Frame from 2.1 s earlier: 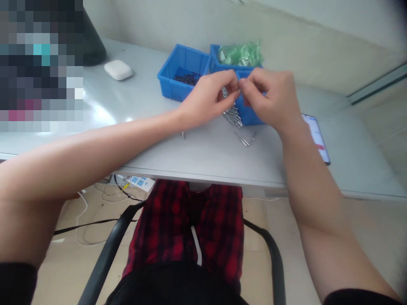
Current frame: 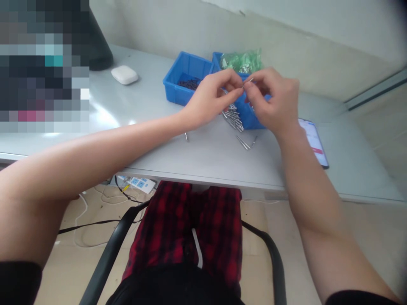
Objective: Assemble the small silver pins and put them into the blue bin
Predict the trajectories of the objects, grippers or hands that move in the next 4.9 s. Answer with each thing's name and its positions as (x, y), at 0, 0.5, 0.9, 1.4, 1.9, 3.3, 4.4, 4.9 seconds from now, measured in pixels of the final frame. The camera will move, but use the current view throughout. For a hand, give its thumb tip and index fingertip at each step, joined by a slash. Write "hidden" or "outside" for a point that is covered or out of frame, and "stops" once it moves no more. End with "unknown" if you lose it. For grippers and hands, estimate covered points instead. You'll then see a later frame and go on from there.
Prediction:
small silver pin: (247, 81) (247, 80) (247, 81) (248, 82) (248, 82) (240, 96) (241, 96) (236, 83)
left hand: (235, 90)/(238, 91) (237, 90)/(235, 98) (236, 93)/(234, 101) (236, 95)/(233, 103) (235, 96)/(233, 103) (240, 108)/(231, 113) (241, 106)/(230, 112) (238, 86)/(234, 97)
right hand: (244, 81)/(240, 88) (245, 80)/(246, 92) (247, 82)/(247, 93) (245, 83)/(245, 94) (245, 86)/(246, 95) (239, 92)/(240, 99) (232, 90)/(238, 99) (242, 88)/(244, 97)

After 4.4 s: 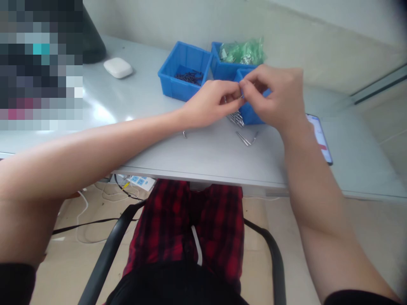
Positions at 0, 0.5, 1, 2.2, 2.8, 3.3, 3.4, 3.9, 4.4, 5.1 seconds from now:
small silver pin: (241, 91) (236, 77) (238, 75) (241, 89) (241, 98) (239, 106) (239, 107) (239, 112) hidden hidden
left hand: (241, 102)/(230, 108) (238, 80)/(234, 93) (241, 81)/(230, 94) (238, 98)/(230, 105) (240, 105)/(230, 114) (235, 114)/(227, 122) (235, 115)/(227, 123) (233, 118)/(226, 126) (227, 122)/(225, 128) (228, 122)/(226, 128)
right hand: (232, 85)/(239, 95) (243, 83)/(244, 92) (239, 80)/(243, 92) (243, 82)/(240, 90) (239, 89)/(237, 94) (237, 91)/(236, 97) (236, 90)/(236, 97) (232, 91)/(236, 99) (235, 94)/(236, 102) (230, 94)/(231, 101)

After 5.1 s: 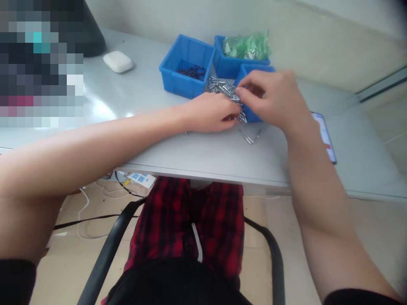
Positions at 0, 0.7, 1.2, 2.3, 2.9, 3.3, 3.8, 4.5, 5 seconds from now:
small silver pin: hidden hidden hidden hidden hidden hidden (244, 90) (246, 76) (241, 73)
left hand: (230, 119)/(228, 125) (228, 120)/(228, 126) (228, 120)/(228, 125) (228, 121)/(229, 125) (227, 121)/(227, 125) (227, 121)/(227, 125) (240, 97)/(235, 109) (245, 82)/(234, 94) (236, 76)/(233, 87)
right hand: (233, 89)/(233, 97) (237, 93)/(235, 99) (235, 94)/(235, 97) (237, 96)/(235, 100) (235, 100)/(231, 102) (234, 99)/(231, 102) (245, 87)/(235, 91) (244, 77)/(236, 75) (252, 73)/(245, 79)

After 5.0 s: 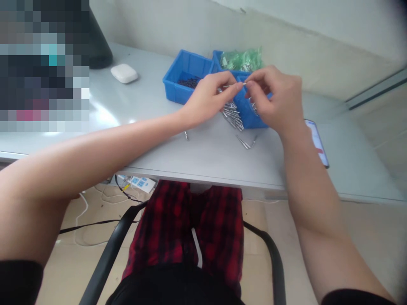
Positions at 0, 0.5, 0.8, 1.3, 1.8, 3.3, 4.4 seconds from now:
small silver pin: (238, 85) (238, 81) (241, 86) (240, 77) (244, 84) (236, 77) (238, 94)
left hand: (234, 87)/(231, 97) (235, 83)/(240, 91) (234, 85)/(236, 92) (235, 86)/(234, 94) (233, 88)/(232, 94) (237, 78)/(230, 87) (237, 100)/(229, 107)
right hand: (248, 85)/(242, 90) (246, 84)/(241, 90) (237, 89)/(236, 95) (244, 86)/(235, 82) (241, 85)/(235, 89) (238, 90)/(235, 89) (248, 93)/(227, 89)

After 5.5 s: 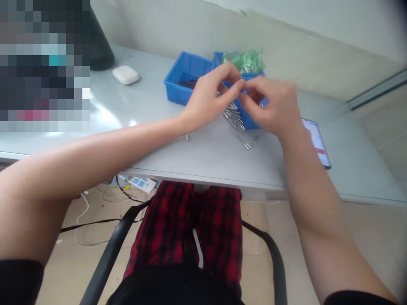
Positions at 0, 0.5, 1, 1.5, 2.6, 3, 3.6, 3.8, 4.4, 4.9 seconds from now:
left hand: (237, 81)/(230, 88) (239, 85)/(230, 92) (239, 84)/(235, 91) (228, 117)/(232, 117) (224, 111)/(226, 116) (243, 82)/(243, 92) (236, 75)/(238, 84) (240, 77)/(242, 87) (241, 80)/(239, 91) (242, 86)/(240, 96)
right hand: (234, 95)/(230, 95) (248, 87)/(231, 78) (254, 80)/(243, 85) (262, 98)/(255, 103) (248, 88)/(241, 92) (235, 92)/(234, 97) (233, 99)/(229, 105) (232, 98)/(234, 107) (236, 94)/(242, 106) (247, 87)/(235, 81)

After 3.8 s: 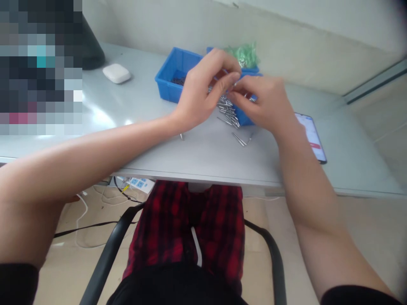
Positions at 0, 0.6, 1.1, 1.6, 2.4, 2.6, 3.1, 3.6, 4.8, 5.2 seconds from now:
small silver pin: (238, 75) (240, 73) (243, 78) (233, 81) (236, 80) (239, 84) (240, 80) (238, 73) (237, 82) (242, 74)
left hand: (234, 74)/(236, 84) (235, 77)/(234, 88) (237, 83)/(236, 93) (236, 73)/(234, 83) (230, 88)/(223, 92) (228, 87)/(222, 91) (242, 79)/(230, 88) (244, 77)/(236, 85) (239, 87)/(228, 92) (240, 85)/(227, 90)
right hand: (228, 96)/(229, 105) (232, 92)/(238, 104) (242, 84)/(230, 78) (241, 82)/(233, 87) (231, 91)/(229, 84) (231, 90)/(230, 92) (232, 88)/(237, 108) (228, 93)/(239, 101) (230, 90)/(231, 93) (236, 81)/(235, 78)

